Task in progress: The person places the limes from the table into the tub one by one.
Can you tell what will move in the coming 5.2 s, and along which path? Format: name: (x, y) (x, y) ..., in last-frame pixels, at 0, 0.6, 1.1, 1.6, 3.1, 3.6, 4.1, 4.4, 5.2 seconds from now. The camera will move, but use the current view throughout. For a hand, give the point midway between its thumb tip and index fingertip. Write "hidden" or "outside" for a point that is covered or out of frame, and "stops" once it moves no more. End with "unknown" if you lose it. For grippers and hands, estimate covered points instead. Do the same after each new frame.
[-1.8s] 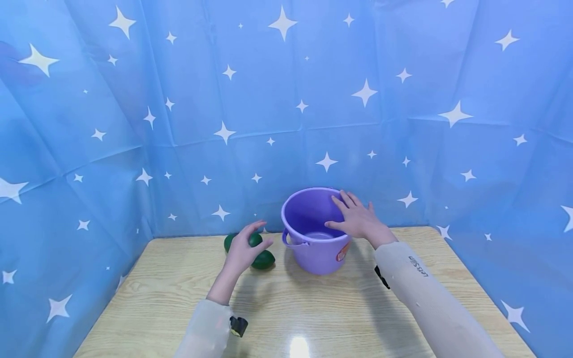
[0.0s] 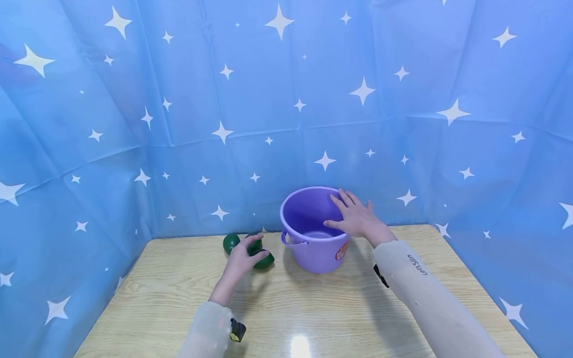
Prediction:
left hand: (272, 243) (271, 248) (270, 250) (270, 252) (270, 257) stops

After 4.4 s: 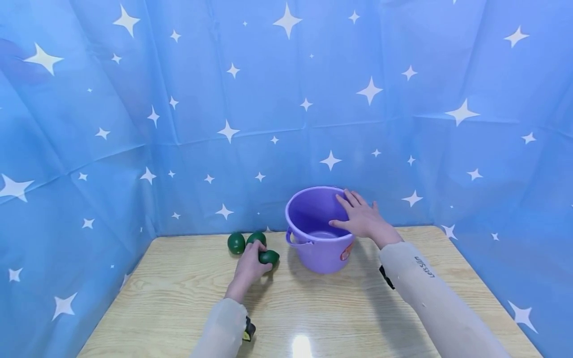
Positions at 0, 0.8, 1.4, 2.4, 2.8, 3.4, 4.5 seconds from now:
dark green lime: (268, 258) (268, 258) (267, 260) (265, 256) (265, 253) (265, 249) (264, 244)
left hand: (277, 258) (277, 259) (276, 259) (273, 254) (273, 251) (272, 248) (270, 243)

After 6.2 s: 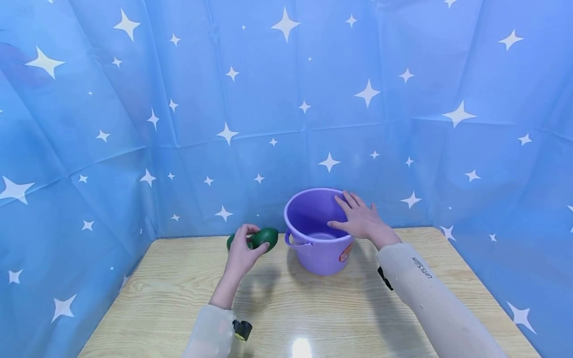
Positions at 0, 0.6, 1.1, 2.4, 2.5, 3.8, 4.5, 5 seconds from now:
dark green lime: (265, 239) (266, 237) (268, 234) (270, 232) (270, 232) (273, 228) (275, 224) (278, 221)
left hand: (271, 237) (271, 235) (272, 233) (276, 230) (276, 230) (278, 227) (281, 222) (284, 220)

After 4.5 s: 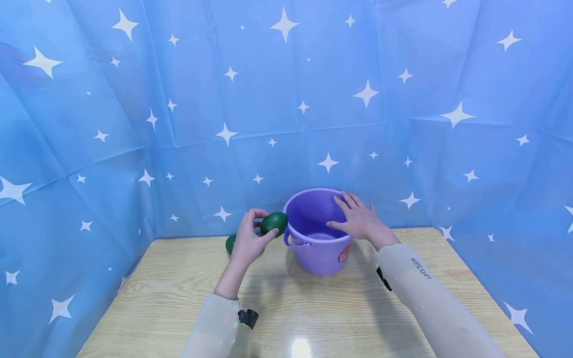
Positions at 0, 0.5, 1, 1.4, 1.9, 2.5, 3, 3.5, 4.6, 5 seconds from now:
dark green lime: (274, 225) (276, 221) (280, 219) (283, 217) (288, 217) (292, 215) (296, 212) (300, 211) stops
left hand: (280, 223) (283, 220) (285, 218) (289, 216) (291, 216) (294, 214) (299, 212) (303, 211) stops

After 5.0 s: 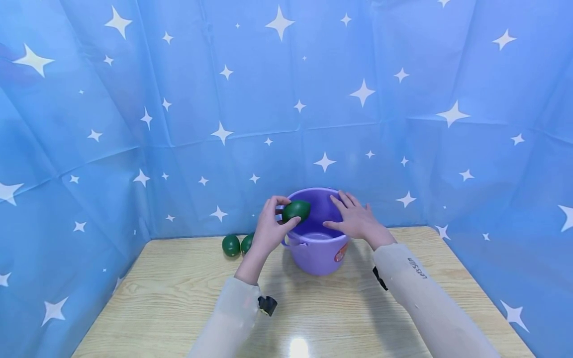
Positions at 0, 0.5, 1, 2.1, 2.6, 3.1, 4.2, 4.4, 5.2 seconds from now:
dark green lime: (296, 212) (295, 213) (323, 235) stops
left hand: (302, 210) (301, 210) (300, 208) (287, 211) (281, 213) (274, 215) (259, 221) (259, 222) (251, 227)

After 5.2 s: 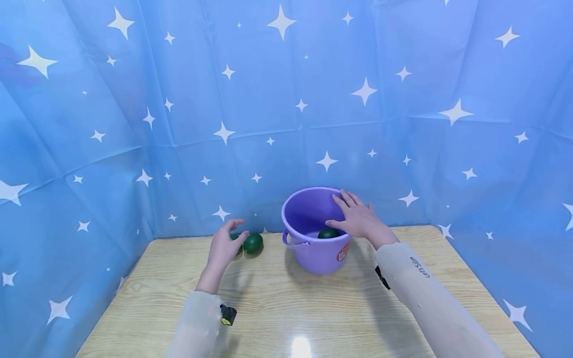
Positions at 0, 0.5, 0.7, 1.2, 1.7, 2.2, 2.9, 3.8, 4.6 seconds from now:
left hand: (253, 226) (250, 229) (249, 230) (245, 233) (242, 235) (240, 237) (241, 240) (241, 245) (244, 247)

